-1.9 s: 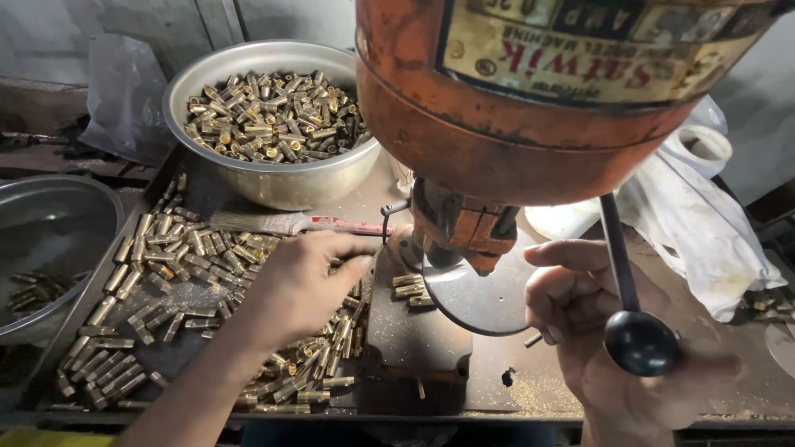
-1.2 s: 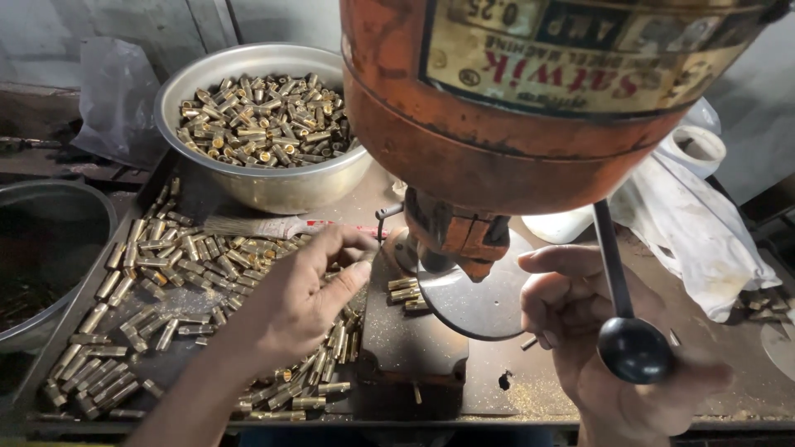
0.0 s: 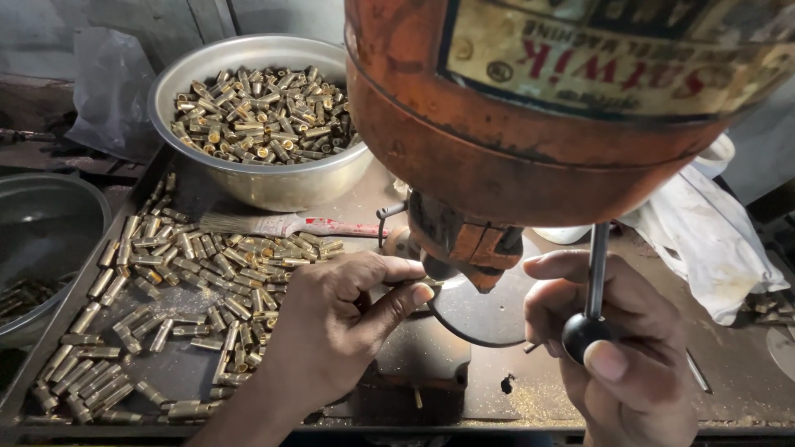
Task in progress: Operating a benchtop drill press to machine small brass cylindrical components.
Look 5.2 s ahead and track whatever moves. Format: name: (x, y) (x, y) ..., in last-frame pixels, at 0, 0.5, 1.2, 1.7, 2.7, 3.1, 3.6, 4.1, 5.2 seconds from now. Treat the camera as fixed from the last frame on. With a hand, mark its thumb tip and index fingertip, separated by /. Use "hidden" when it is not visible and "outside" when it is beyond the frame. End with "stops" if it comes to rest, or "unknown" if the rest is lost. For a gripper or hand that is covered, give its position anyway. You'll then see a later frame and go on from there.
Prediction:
drill press feed lever with black ball knob: (589, 333) (652, 355) (647, 348) (647, 353) (582, 329) (654, 354) (660, 346) (657, 351) (612, 344)
left hand: (427, 297)/(419, 274) (423, 298)/(417, 275) (354, 328)/(351, 298) (408, 294)/(405, 279) (422, 296)/(415, 277) (416, 299)/(415, 273) (366, 295)/(368, 276) (350, 316)/(349, 302) (425, 294)/(422, 272)
right hand: (601, 352)/(547, 268) (642, 349)/(551, 263) (696, 382)/(548, 260) (770, 421)/(547, 261) (594, 353)/(542, 269) (727, 376)/(543, 262) (762, 400)/(552, 261) (775, 405)/(548, 261) (664, 367)/(543, 260)

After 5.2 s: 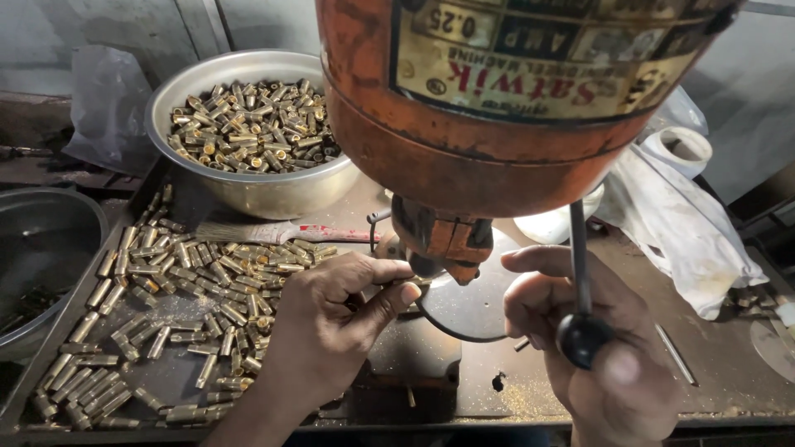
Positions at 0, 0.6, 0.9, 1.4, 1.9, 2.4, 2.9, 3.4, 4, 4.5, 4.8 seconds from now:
drill press feed lever with black ball knob: (584, 334) (555, 314) (617, 338) (616, 328) (619, 326) (613, 334) (605, 338) (559, 317) (616, 338) (618, 328) (614, 331)
small brass cylinder: hidden hidden hidden hidden hidden (393, 283) (412, 277) (417, 277) (388, 272) hidden hidden
left hand: (412, 293)/(410, 274) (416, 296)/(413, 278) (410, 294)/(410, 272) (356, 305)/(364, 291) (345, 363)/(338, 327) (380, 297)/(386, 278) (407, 288)/(405, 267) (411, 291)/(410, 271) (374, 289)/(377, 275) (352, 369)/(355, 324) (355, 385)/(345, 356)
right hand: (624, 350)/(523, 259) (557, 327)/(524, 263) (725, 358)/(527, 260) (716, 359)/(525, 256) (704, 348)/(534, 253) (704, 380)/(525, 256) (645, 355)/(522, 261) (554, 320)/(524, 263) (658, 360)/(525, 259) (705, 376)/(524, 258) (699, 372)/(524, 259)

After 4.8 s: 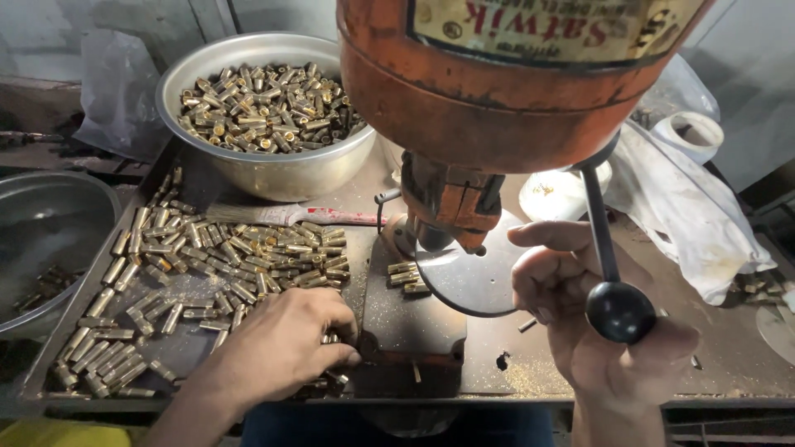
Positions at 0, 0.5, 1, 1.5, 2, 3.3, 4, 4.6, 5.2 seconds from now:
drill press feed lever with black ball knob: (619, 307) (615, 309) (620, 312) (579, 304) (556, 289) (627, 314) (626, 315) (566, 298) (624, 318)
small brass cylinder: hidden (351, 323) (411, 253) (419, 256) (421, 259) hidden hidden hidden hidden
left hand: (358, 361)/(348, 334) (347, 353)/(342, 319) (405, 267)/(408, 247) (418, 269)/(411, 249) (419, 271)/(414, 252) (339, 331)/(329, 315) (405, 271)/(404, 251) (420, 272)/(414, 251) (413, 277)/(411, 252)
right hand: (704, 342)/(529, 238) (706, 345)/(528, 239) (705, 337)/(529, 240) (600, 318)/(528, 240) (572, 309)/(536, 247) (714, 346)/(539, 242) (739, 378)/(532, 237) (573, 307)/(530, 243) (707, 348)/(532, 241)

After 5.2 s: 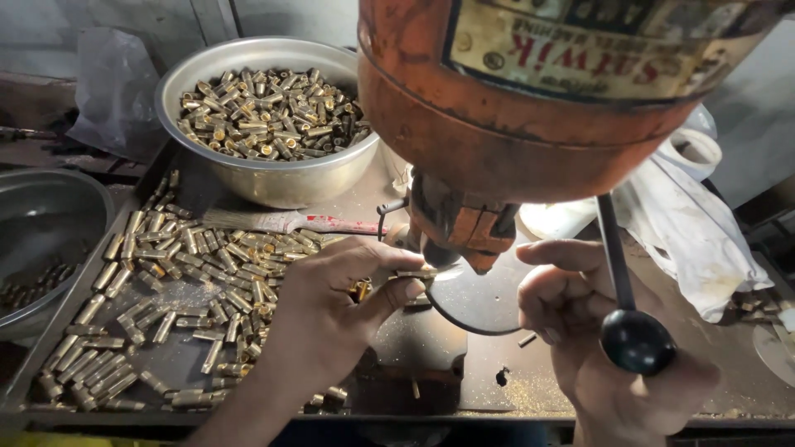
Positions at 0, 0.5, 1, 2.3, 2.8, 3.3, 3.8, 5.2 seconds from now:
drill press feed lever with black ball knob: (635, 337) (648, 320) (633, 329) (564, 301) (632, 335) (630, 332) (634, 332) (635, 344)
left hand: (420, 289)/(417, 264) (368, 320)/(371, 301) (371, 344)/(360, 309) (425, 281)/(424, 264) (416, 283)/(423, 257) (301, 54)/(310, 58) (363, 200)/(361, 187) (422, 288)/(421, 267)
right hand: (725, 373)/(538, 255) (726, 374)/(541, 254) (723, 374)/(539, 254) (569, 320)/(540, 254) (730, 358)/(544, 257) (739, 364)/(549, 256) (721, 363)/(545, 260) (715, 335)/(579, 230)

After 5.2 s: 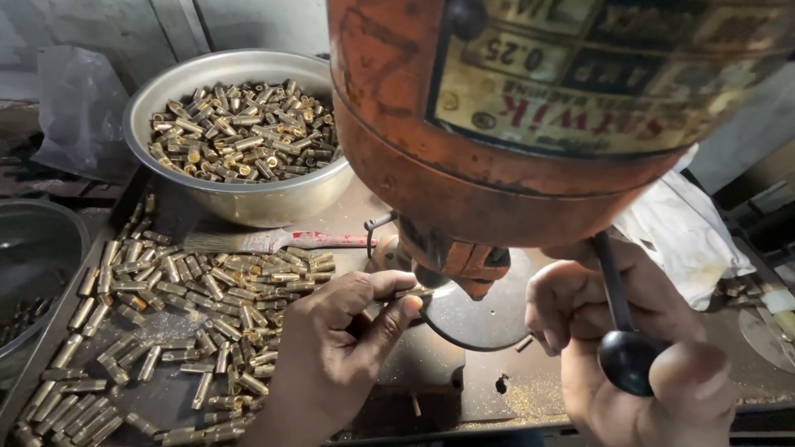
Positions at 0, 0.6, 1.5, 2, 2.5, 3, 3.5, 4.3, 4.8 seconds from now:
drill press feed lever with black ball knob: (631, 355) (571, 321) (634, 347) (636, 352) (638, 361) (588, 346) (559, 320) (636, 346) (645, 351)
left hand: (412, 306)/(409, 284) (413, 307)/(411, 284) (322, 297)/(328, 293) (311, 339)/(315, 335) (398, 305)/(399, 285) (413, 306)/(408, 287) (415, 308)/(407, 288) (334, 316)/(334, 302) (318, 335)/(318, 337)
right hand: (713, 349)/(566, 236) (581, 320)/(552, 275) (705, 388)/(579, 276) (711, 381)/(584, 334) (686, 370)/(564, 293) (611, 345)/(558, 281) (569, 327)/(554, 292) (656, 374)/(546, 294) (657, 387)/(548, 292)

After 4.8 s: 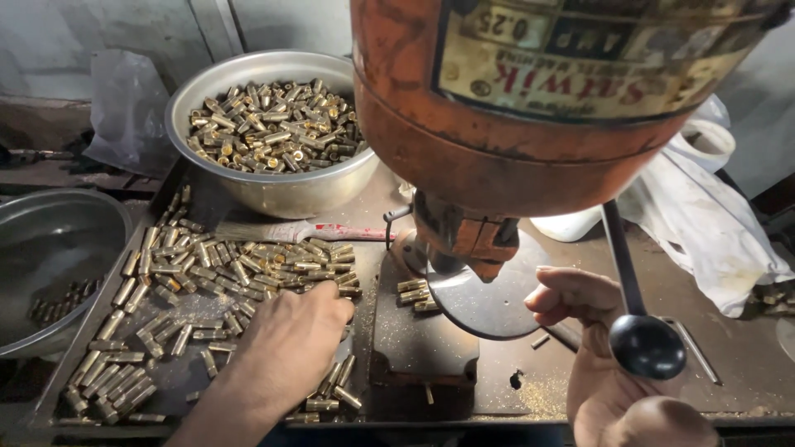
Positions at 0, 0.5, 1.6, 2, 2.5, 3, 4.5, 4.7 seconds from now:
drill press feed lever with black ball knob: (645, 340) (639, 353) (575, 324) (639, 337) (637, 342) (639, 347) (623, 339) (630, 339)
small brass cylinder: hidden hidden hidden hidden hidden (413, 283) (393, 264) hidden
left hand: (331, 320)/(331, 322) (416, 296)/(414, 273) (422, 295)/(418, 274) (340, 262)/(346, 260) (327, 310)/(341, 309) (405, 296)/(407, 280) (371, 273)/(370, 263) (293, 241)/(296, 249)
right hand: (648, 368)/(554, 285) (694, 341)/(556, 271) (596, 331)/(548, 266) (707, 398)/(555, 269) (708, 399)/(556, 271) (699, 367)/(570, 260) (719, 386)/(548, 271) (724, 388)/(550, 273)

